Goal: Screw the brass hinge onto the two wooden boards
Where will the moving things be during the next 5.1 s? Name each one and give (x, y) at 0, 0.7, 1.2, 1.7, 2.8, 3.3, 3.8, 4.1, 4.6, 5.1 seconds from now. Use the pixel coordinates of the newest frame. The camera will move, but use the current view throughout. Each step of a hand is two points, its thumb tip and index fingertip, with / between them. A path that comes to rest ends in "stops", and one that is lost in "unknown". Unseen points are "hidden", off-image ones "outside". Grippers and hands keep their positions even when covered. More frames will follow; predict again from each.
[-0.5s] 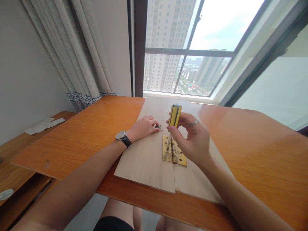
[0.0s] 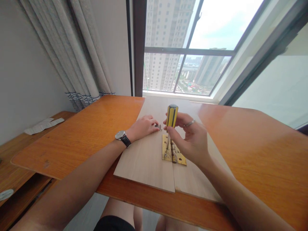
yellow and black screwdriver: (171, 126) (167, 128) (176, 130) (175, 129) (172, 123) (167, 126) (169, 127) (170, 122) (170, 124) (172, 125)
small metal screw: (165, 156) (166, 156) (165, 156) (168, 156) (174, 154) (175, 153) (172, 154) (169, 155) stops
left hand: (159, 129)/(159, 127) (156, 128)/(155, 130) (155, 123)/(158, 107) (162, 117)/(166, 113) (184, 118)/(179, 116) (172, 126)/(173, 124) (179, 130)/(174, 125) (174, 119)/(179, 114) (173, 125)/(175, 119) (179, 133)/(173, 121)
right hand: (167, 128)/(166, 117) (164, 133)/(161, 130) (176, 124)/(172, 138) (181, 121)/(169, 132) (166, 124)/(163, 117) (171, 122)/(163, 134) (168, 128)/(163, 126) (159, 129)/(159, 124) (158, 131)/(157, 122) (164, 134)/(165, 138)

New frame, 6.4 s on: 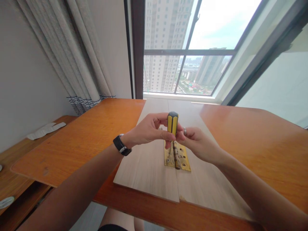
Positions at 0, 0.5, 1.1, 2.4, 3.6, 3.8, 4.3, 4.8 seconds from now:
left hand: (181, 140)/(181, 133) (188, 143)/(179, 131) (186, 138)/(174, 126) (183, 127)/(190, 126) (181, 122)/(193, 121) (185, 129)/(184, 125) (178, 118)/(190, 123) (192, 140)/(173, 123)
right hand: (173, 138)/(166, 148) (166, 143)/(170, 149) (166, 145)/(167, 142) (171, 139)/(171, 133) (172, 138)/(169, 129) (169, 143)/(169, 129) (172, 138)/(168, 136) (168, 140)/(174, 128)

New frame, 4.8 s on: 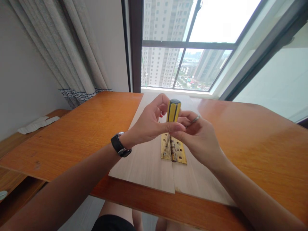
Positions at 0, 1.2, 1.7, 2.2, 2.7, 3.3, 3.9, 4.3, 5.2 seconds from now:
left hand: (192, 131)/(171, 115) (191, 134)/(174, 113) (190, 129)/(181, 110) (183, 119)/(183, 116) (190, 128)/(176, 111) (188, 128)/(183, 116) (179, 119)/(188, 116) (191, 135)/(182, 118) (188, 129)/(171, 117)
right hand: (165, 132)/(172, 121) (167, 136)/(173, 124) (168, 135)/(171, 127) (172, 131)/(168, 129) (168, 134)/(171, 126) (171, 131)/(173, 115) (172, 129)/(175, 110) (166, 135)/(174, 110) (166, 135)/(175, 109)

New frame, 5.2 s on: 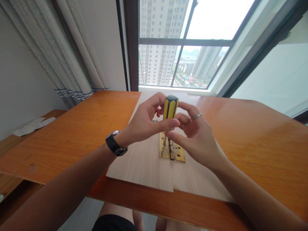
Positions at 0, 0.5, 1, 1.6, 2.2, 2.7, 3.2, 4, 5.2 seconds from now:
yellow and black screwdriver: (168, 117) (173, 118) (172, 116) (172, 117) (180, 116) (179, 116) (185, 117) (185, 118) (183, 113)
small metal screw: (163, 151) (163, 150) (163, 150) (163, 150) (164, 150) (164, 149) (166, 147) (166, 146) (166, 144)
left hand: (185, 126)/(168, 114) (182, 117)/(175, 115) (180, 120)/(174, 110) (186, 126)/(171, 112) (165, 118)/(166, 122) (163, 146)/(164, 147) (164, 145)/(165, 146) (165, 145)/(164, 147) (167, 148)/(162, 147)
right hand: (164, 133)/(172, 106) (168, 129)/(172, 107) (166, 131)/(172, 108) (168, 131)/(172, 108) (174, 124)/(170, 120) (172, 125)/(171, 120) (179, 125)/(173, 113) (172, 125)/(174, 112) (180, 118)/(184, 94)

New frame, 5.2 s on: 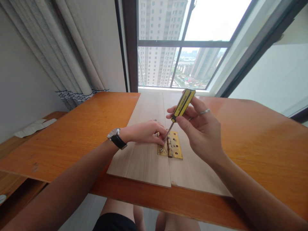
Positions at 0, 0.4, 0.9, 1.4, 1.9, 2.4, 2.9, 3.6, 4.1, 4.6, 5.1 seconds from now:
yellow and black screwdriver: (179, 112) (180, 113) (181, 112) (183, 113) (185, 113) (184, 110) (186, 112) (187, 112) (191, 111) (206, 103) (196, 106)
small metal screw: (164, 142) (165, 142) (165, 142) (165, 141) (165, 140) (166, 139) (165, 141) (165, 140) (166, 140) (156, 121) hidden
left hand: (165, 146)/(161, 146) (165, 145)/(163, 146) (165, 145)/(162, 146) (167, 144)/(165, 146) (166, 145)/(162, 145) (166, 146)/(163, 145) (165, 145)/(164, 145) (166, 144)/(163, 146) (167, 143)/(162, 144) (155, 120)/(153, 123) (150, 115)/(150, 117)
right hand: (176, 117)/(179, 94) (175, 118)/(178, 98) (179, 116)/(181, 92) (173, 119)/(177, 98) (182, 114)/(183, 95) (177, 115)/(187, 90) (181, 115)/(187, 91) (187, 112)/(192, 90) (181, 112)/(201, 83) (199, 101)/(216, 92) (189, 104)/(205, 92)

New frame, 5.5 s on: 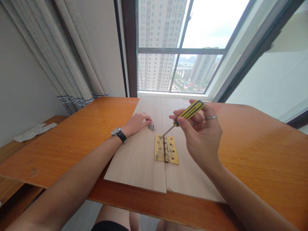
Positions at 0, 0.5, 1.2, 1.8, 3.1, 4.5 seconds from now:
yellow and black screwdriver: (184, 116) (184, 117) (178, 123) (182, 120) (170, 125) (171, 124)
left hand: (152, 122)/(152, 125) (151, 123)/(153, 126) (152, 125)/(157, 120) (150, 132)/(160, 120) (146, 130)/(153, 125) (147, 132)/(149, 133)
right hand: (177, 117)/(189, 104) (177, 116)/(189, 104) (174, 122)/(178, 108) (174, 120)/(189, 114) (165, 126)/(176, 121) (165, 126)/(176, 120)

